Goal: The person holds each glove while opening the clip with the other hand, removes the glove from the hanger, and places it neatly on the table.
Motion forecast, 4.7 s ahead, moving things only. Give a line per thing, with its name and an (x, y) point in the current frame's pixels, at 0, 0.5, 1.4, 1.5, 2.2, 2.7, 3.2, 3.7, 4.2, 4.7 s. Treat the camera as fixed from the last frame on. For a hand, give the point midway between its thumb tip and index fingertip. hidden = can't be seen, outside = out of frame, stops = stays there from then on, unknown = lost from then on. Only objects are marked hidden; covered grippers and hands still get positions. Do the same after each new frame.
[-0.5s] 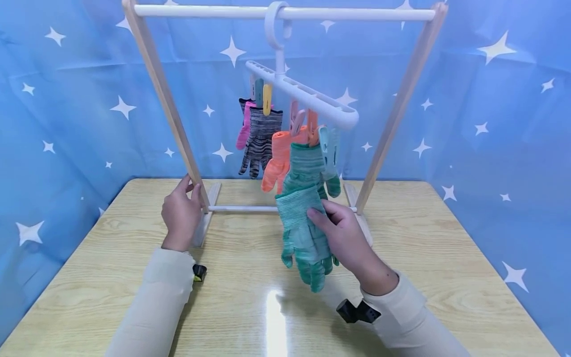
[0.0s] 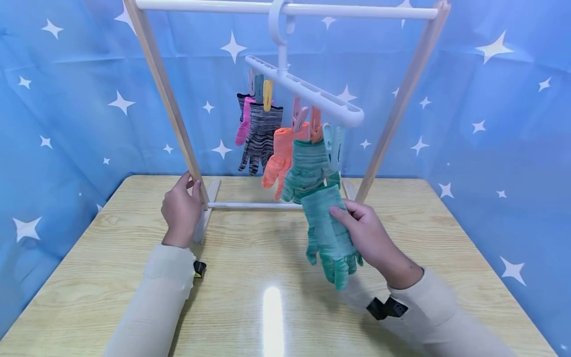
light green knit glove: (329, 232) (362, 234) (400, 219) (399, 216) (394, 207) (386, 203) (377, 209) (370, 221) (361, 227) (349, 233)
left hand: (203, 175) (203, 175) (203, 175) (202, 175) (203, 176) (204, 176) (206, 173) (208, 166) (213, 162) (216, 157)
right hand: (336, 213) (369, 208) (410, 196) (413, 197) (412, 191) (403, 189) (397, 195) (404, 205) (408, 229) (401, 240)

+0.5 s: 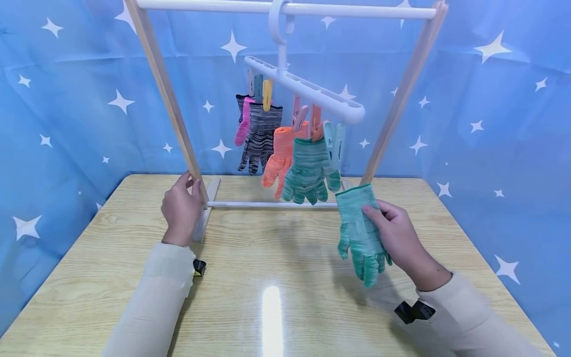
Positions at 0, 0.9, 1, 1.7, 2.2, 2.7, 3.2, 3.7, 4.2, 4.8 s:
light green knit glove: (361, 232) (398, 218) (398, 215) (393, 205) (385, 202) (377, 208) (370, 221) (363, 227) (351, 233) (329, 248)
left hand: (202, 175) (203, 174) (202, 174) (202, 175) (203, 175) (206, 173) (208, 165) (213, 161) (215, 156) (221, 152)
right hand: (368, 207) (409, 196) (412, 196) (410, 190) (401, 188) (396, 194) (403, 205) (406, 228) (400, 239) (397, 256)

